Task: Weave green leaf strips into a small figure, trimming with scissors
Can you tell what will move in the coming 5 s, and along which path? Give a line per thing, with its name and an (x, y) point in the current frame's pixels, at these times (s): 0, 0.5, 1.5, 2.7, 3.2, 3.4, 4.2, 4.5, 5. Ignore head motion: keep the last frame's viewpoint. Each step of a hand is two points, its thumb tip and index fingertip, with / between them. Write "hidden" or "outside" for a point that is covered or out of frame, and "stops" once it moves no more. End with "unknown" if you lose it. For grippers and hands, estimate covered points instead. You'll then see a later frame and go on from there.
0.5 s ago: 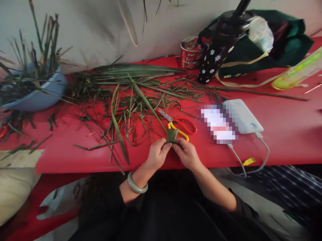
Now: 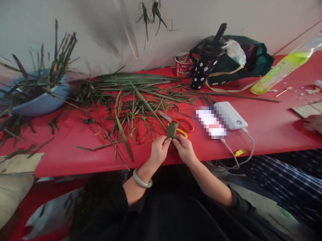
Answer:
folded green leaf piece: (172, 130) (173, 129) (171, 128) (172, 131) (170, 130) (171, 130) (166, 128) stops
left hand: (170, 140)/(169, 145) (171, 139)/(169, 146) (170, 140)/(169, 145) (171, 140)/(169, 141) (170, 139)/(168, 141) (170, 139)/(168, 141) (167, 138)/(166, 139) (167, 137)/(167, 139) (166, 138)/(165, 136)
right hand: (173, 140)/(172, 142) (174, 139)/(174, 142) (173, 139)/(173, 141) (190, 154)/(186, 151) (195, 184)/(196, 186) (202, 191)/(203, 193) (171, 138)/(168, 134) stops

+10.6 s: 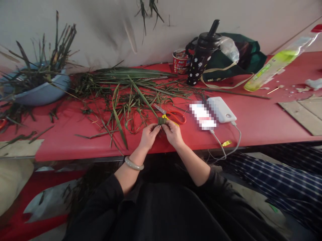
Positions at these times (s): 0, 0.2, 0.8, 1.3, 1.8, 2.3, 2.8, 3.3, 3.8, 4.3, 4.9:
folded green leaf piece: (162, 121) (160, 121) (160, 123) (161, 123) (162, 120) (157, 129) (158, 125) (161, 122) (159, 124) (160, 123) (158, 122)

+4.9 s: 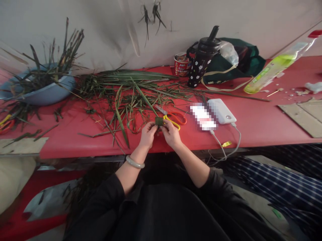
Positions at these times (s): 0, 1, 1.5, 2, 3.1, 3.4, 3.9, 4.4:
right hand: (162, 127)/(161, 121) (164, 126)/(162, 121) (164, 121)/(161, 120) (161, 123)/(160, 120) (163, 122)/(162, 122) (162, 123)/(162, 122) (170, 117)/(169, 115) (179, 112)/(178, 110)

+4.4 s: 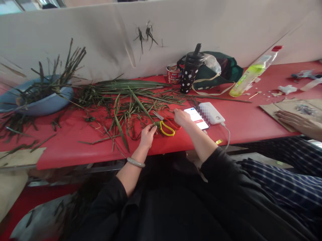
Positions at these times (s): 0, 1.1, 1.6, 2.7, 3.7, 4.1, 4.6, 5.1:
right hand: (174, 116)/(173, 114) (160, 128)/(159, 126) stops

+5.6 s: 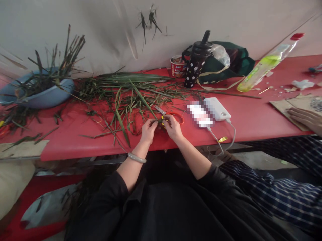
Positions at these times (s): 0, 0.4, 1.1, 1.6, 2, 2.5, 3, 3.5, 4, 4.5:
folded green leaf piece: (159, 121) (160, 120) (159, 121) (160, 121) (161, 120) (165, 120) (171, 120) (163, 123) (162, 121) (167, 121)
left hand: (158, 122)/(158, 121) (159, 123)/(158, 121) (159, 123)/(159, 121) (162, 124)/(162, 123) (162, 125)/(161, 126) (165, 127)/(165, 128) (167, 130)/(165, 132) (165, 127)/(164, 130) (162, 124)/(162, 127) (165, 128)/(164, 132)
right hand: (163, 121)/(162, 117) (163, 122)/(161, 119) (163, 123)/(161, 121) (165, 120)/(165, 117) (166, 121)/(165, 115) (168, 120)/(168, 111) (175, 115)/(177, 107) (166, 122)/(166, 112) (168, 119)/(168, 113) (172, 117)/(174, 110)

